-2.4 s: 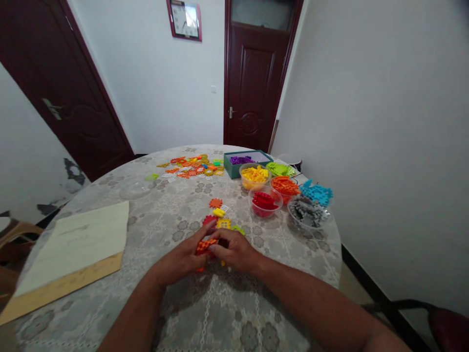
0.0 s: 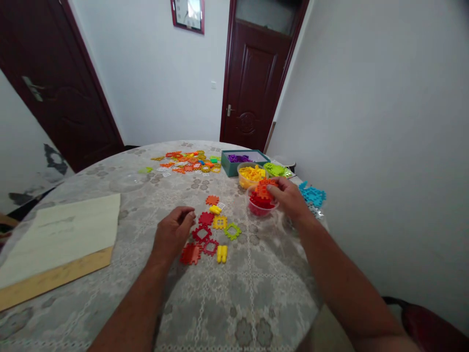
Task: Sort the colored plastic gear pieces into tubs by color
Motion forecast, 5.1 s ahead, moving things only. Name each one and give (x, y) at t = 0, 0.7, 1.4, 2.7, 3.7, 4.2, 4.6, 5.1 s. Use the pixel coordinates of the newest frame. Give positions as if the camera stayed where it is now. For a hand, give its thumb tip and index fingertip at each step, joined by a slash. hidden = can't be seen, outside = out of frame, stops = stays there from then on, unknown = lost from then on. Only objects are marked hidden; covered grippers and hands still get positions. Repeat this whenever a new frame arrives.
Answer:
bunch of orange gear pieces: (264, 191) (282, 182) (282, 187) stops
orange ribbed block: (264, 186) (283, 178) (279, 182) stops
yellow double-cylinder block: (222, 254) (222, 254) (222, 254) (222, 254) (241, 225) (241, 229) (242, 232) (284, 177)
lime green gear frame: (233, 231) (233, 231) (233, 231) (233, 231) (233, 231) (231, 233) (235, 237) (274, 180)
left hand: (194, 214)/(195, 212) (179, 215)/(180, 213) (179, 215)/(180, 213) (182, 216)/(185, 215) (187, 217)/(189, 217) stops
right hand: (268, 188)/(266, 185) (287, 178)/(288, 179) (298, 178)/(298, 176) (291, 186)/(284, 184) (240, 228)/(235, 223) (237, 231)/(238, 230) (241, 235)/(234, 227) (278, 178)/(273, 174)

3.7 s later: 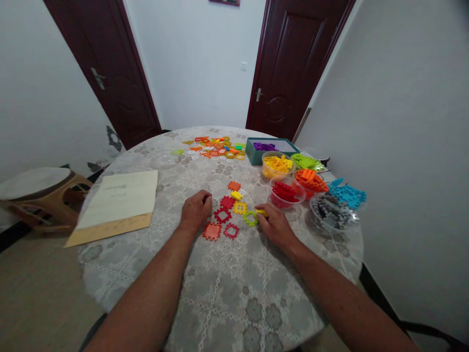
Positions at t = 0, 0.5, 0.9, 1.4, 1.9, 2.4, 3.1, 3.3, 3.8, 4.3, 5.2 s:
yellow double-cylinder block: (260, 212) (259, 216) (260, 219) (314, 169) hidden hidden hidden hidden hidden hidden hidden
lime green gear frame: (251, 218) (249, 218) (253, 223) (303, 170) hidden hidden hidden hidden hidden hidden hidden
small yellow block: (236, 196) (236, 196) (236, 196) (236, 196) (236, 196) (236, 196) (237, 195) (237, 195) (235, 187) (276, 158) hidden
right hand: (259, 215)/(254, 210) (255, 217)/(257, 216) (259, 222)/(253, 213) (307, 170)/(302, 164) (307, 153)/(310, 150) (293, 145)/(295, 149) (232, 197)/(234, 190) (232, 198)/(233, 189) (232, 189)/(233, 178) (273, 156)/(276, 148) (241, 209)/(237, 208)

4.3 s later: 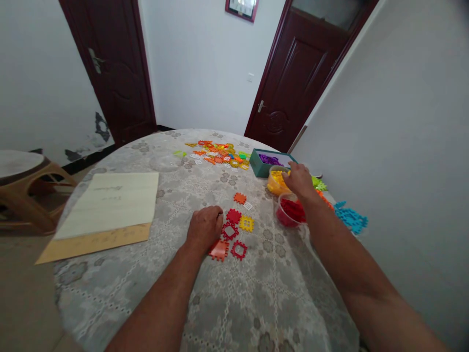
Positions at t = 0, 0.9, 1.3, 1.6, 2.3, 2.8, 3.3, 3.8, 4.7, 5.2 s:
yellow square gear piece: (247, 223) (248, 225) (286, 177) hidden hidden hidden hidden hidden hidden hidden
red gear frame: (239, 250) (239, 250) (239, 250) (239, 250) (243, 241) (241, 233) (243, 230) (243, 228) (249, 232) (253, 234)
red gear piece with diamond hole: (229, 231) (229, 231) (229, 231) (229, 231) (230, 231) (231, 232) (239, 228) (239, 226) (248, 231) (253, 235)
large glossy red square piece: (219, 250) (219, 250) (219, 250) (219, 250) (219, 250) (219, 250) (219, 250) (219, 250) (222, 254) (242, 234)
left hand: (220, 216)/(222, 216) (221, 216)/(220, 215) (221, 216)/(222, 216) (221, 217)/(222, 216) (231, 231)/(229, 221) (225, 226)/(225, 226) (235, 233)/(234, 223) (234, 232)/(239, 216) (220, 266)/(227, 248) (240, 242)/(244, 218)
right hand: (284, 172)/(288, 164) (252, 226)/(248, 225) (296, 177)/(289, 172) (283, 192)/(276, 186) (245, 248)/(245, 242) (244, 238)/(241, 234) (245, 234)/(241, 229) (243, 233)/(239, 224) unknown

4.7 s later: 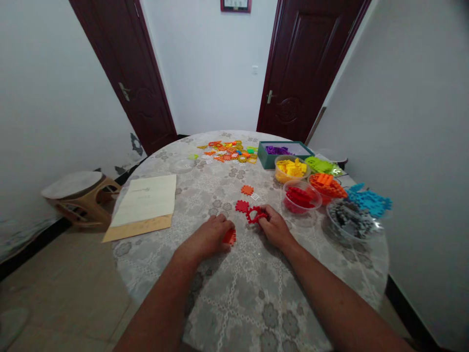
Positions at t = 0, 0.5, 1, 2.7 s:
red gear frame: (252, 218) (256, 220) (263, 215) (260, 214)
red gear piece with diamond hole: (250, 217) (255, 220) (263, 214) (261, 213)
large glossy red square piece: (229, 238) (247, 221) (259, 216) (260, 213)
small solid red gear piece: (242, 206) (242, 206) hidden (256, 213)
left hand: (227, 246)/(233, 232) (245, 227)/(247, 206) (253, 221)/(256, 201) unknown

